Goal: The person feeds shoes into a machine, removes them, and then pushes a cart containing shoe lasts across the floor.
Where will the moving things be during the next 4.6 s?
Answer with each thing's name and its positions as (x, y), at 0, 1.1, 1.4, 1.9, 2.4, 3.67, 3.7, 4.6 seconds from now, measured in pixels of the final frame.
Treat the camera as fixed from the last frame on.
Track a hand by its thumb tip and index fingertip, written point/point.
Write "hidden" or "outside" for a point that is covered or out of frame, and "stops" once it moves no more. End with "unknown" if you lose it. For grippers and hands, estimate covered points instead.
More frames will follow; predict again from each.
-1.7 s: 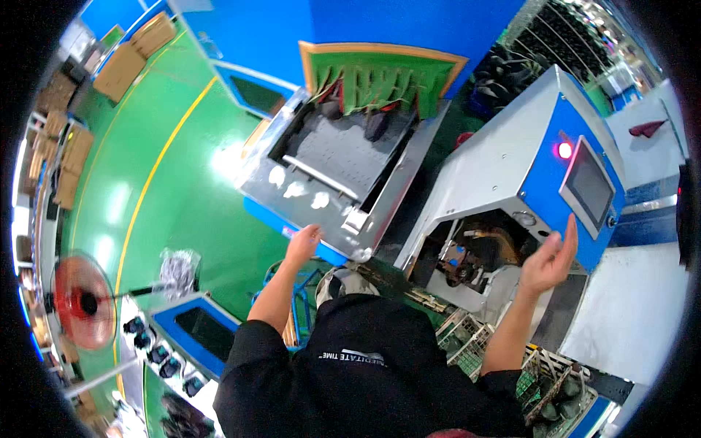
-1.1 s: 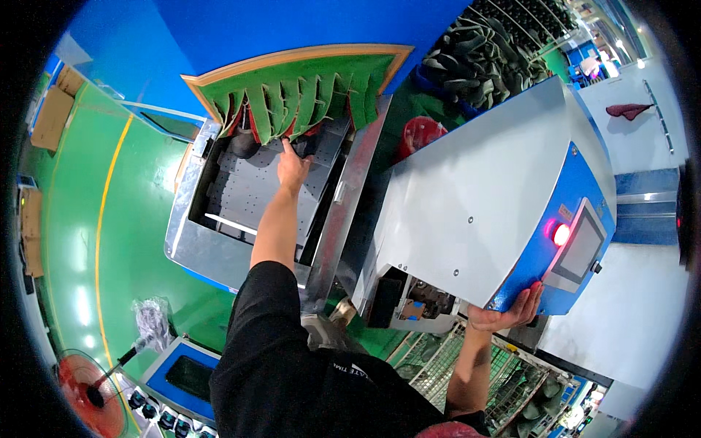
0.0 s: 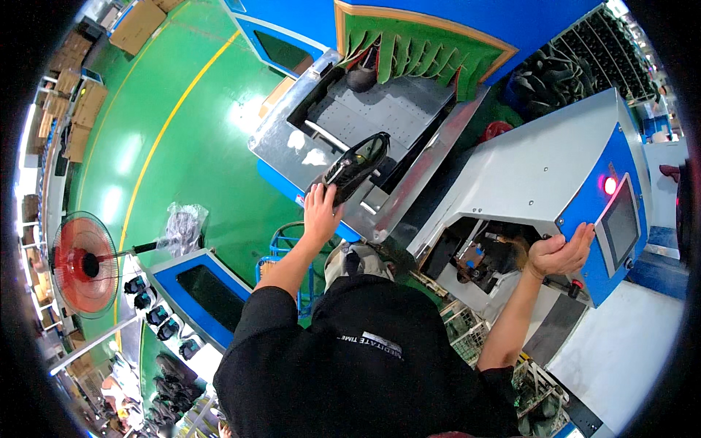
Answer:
black and grey shoe: (353, 170) (385, 153) (395, 204) outside outside (509, 389) (508, 388) (518, 435)
green shoe last: (345, 170) (350, 158) (391, 174) (492, 220) (509, 282) (502, 281) (501, 279) (500, 289)
left hand: (339, 207)/(336, 186) (356, 181)/(337, 156) (343, 167)/(342, 160) (447, 267)/(459, 252) (465, 304)/(463, 298) (441, 296)/(441, 289) (445, 305)/(448, 296) (447, 331)/(452, 331)
right hand: (567, 236)/(585, 222) (560, 238)/(575, 227) (489, 270)/(502, 259) (486, 301)/(490, 272) (499, 353)/(509, 329) (494, 344)/(499, 322) (493, 343)/(499, 321) (495, 347)/(494, 331)

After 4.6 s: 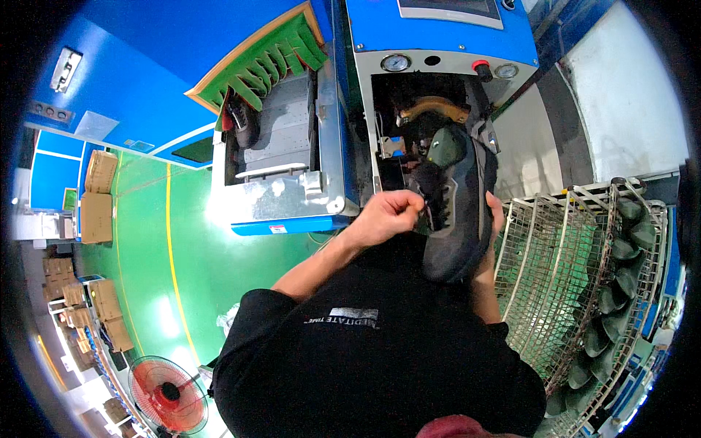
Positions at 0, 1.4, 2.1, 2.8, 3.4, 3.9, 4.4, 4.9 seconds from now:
black and grey shoe: (458, 208) (457, 164) (438, 148) (450, 153) (423, 245) (381, 220) (447, 246) (481, 285)
green shoe last: (446, 148) hidden hidden hidden (439, 170) (445, 178) (557, 411) (560, 418)
left hand: (414, 217)/(419, 213) (436, 180)/(438, 176) (399, 197)/(396, 211) (410, 196)/(410, 205) (425, 211)/(431, 236) (382, 194)/(386, 203) (440, 224)/(438, 217) (489, 270)/(490, 260)
right hand: (487, 194)/(469, 181) (440, 154)/(457, 112) (426, 143)/(443, 110) (437, 188)/(458, 155) (444, 262)/(483, 228) (453, 205)/(461, 186) outside/(535, 419) (535, 429)/(540, 424)

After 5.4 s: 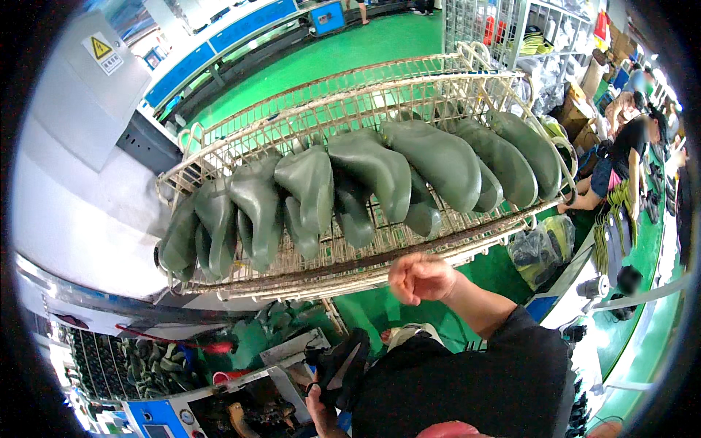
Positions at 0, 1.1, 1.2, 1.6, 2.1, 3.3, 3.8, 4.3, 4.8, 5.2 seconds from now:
black and grey shoe: (342, 367) outside outside outside outside stops
black and grey shoe: outside outside outside outside outside outside outside (263, 436) (270, 433) outside
green shoe last: hidden hidden hidden hidden hidden outside outside (251, 428) (249, 437) (252, 437)
left hand: (314, 387)/(319, 373) outside outside outside outside outside outside outside outside outside
right hand: (419, 264)/(391, 282) (242, 424)/(241, 421) outside/(219, 437) outside outside outside (248, 423)/(247, 429) (260, 412)/(248, 398) (254, 425)/(240, 406) (257, 425)/(253, 417)

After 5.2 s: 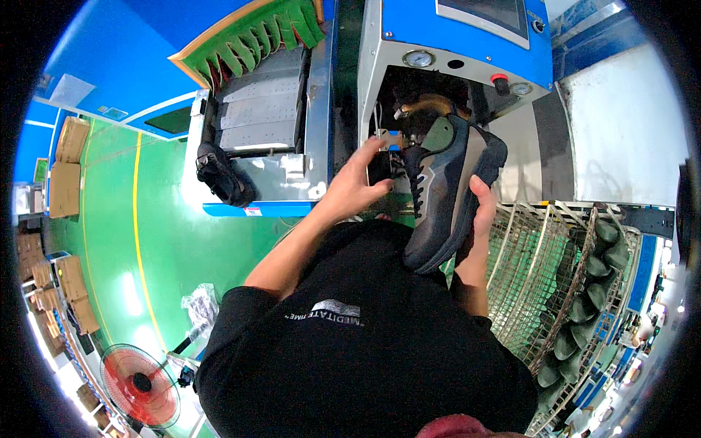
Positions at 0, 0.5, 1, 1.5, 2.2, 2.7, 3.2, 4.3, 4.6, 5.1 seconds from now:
black and grey shoe: (449, 192) (449, 197) (454, 198) (469, 195) (474, 215) (477, 224) (466, 205) (442, 162) (443, 152) (449, 145)
green shoe last: (438, 135) (432, 141) (439, 139) (448, 139) (444, 155) (452, 172) (444, 167) hidden hidden hidden
left hand: (387, 180)/(381, 143) (378, 178)/(384, 178) (408, 177)/(400, 167) (412, 182)/(408, 176) (411, 217)/(423, 205) (427, 261)/(448, 232) (427, 195)/(424, 201) (404, 192)/(412, 197) (369, 180)/(374, 191) (368, 196)/(372, 189)
right hand: (472, 179)/(469, 166) (467, 183)/(469, 169) (472, 182)/(479, 165) (475, 181)/(489, 160) (472, 194)/(455, 184) (480, 202)/(465, 193) (481, 194)/(475, 182) (431, 148)/(463, 121) (422, 134)/(452, 109) (422, 148)/(463, 120)

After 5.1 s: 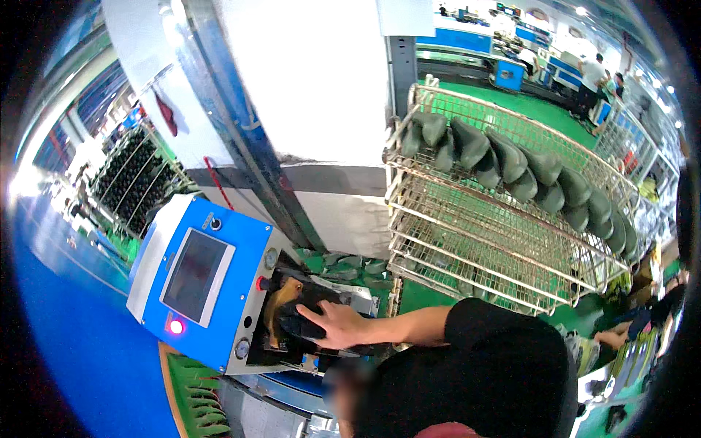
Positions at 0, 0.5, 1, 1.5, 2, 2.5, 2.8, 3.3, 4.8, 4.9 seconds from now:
black and grey shoe: (318, 325) (365, 340) (406, 371) (381, 375) (456, 329) (457, 334) (414, 354) outside outside outside
green shoe last: hidden (315, 326) (344, 332) (424, 324) (609, 230) (608, 217) (601, 211) stops
left hand: (357, 379)/(353, 373) (343, 365)/(369, 355) (376, 371)/(389, 366) (356, 381)/(360, 372) (420, 329)/(417, 333) (425, 329)/(419, 329) (397, 364)/(390, 362) outside outside outside
right hand: (320, 341)/(299, 309) (385, 364)/(369, 335) (367, 343)/(361, 326) (451, 330)/(433, 320) (621, 268)/(614, 252) (618, 238)/(612, 242) (568, 228)/(565, 230) (428, 265)/(426, 270) (374, 377)/(357, 380) (374, 376)/(357, 377)

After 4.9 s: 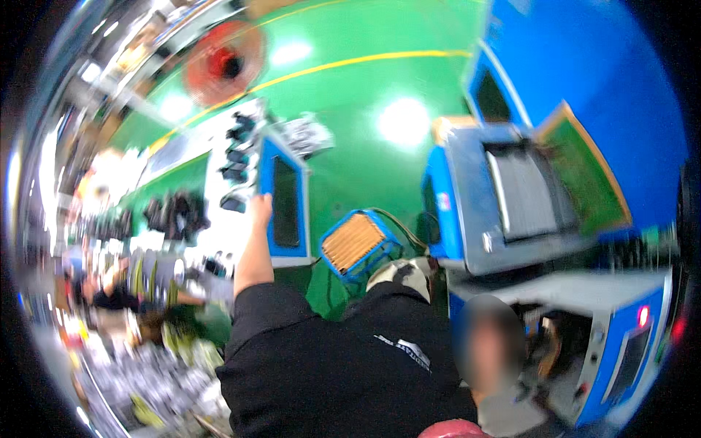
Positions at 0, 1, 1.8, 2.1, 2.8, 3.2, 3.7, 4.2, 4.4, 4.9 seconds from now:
left hand: (264, 199)/(263, 207) (396, 226)/(397, 222) (440, 228)/(434, 227) (434, 246)/(435, 241) outside outside outside outside outside outside
right hand: (476, 331)/(487, 317) (599, 319)/(612, 321) (461, 321)/(465, 321) (335, 358)/(332, 357) outside outside outside outside outside outside

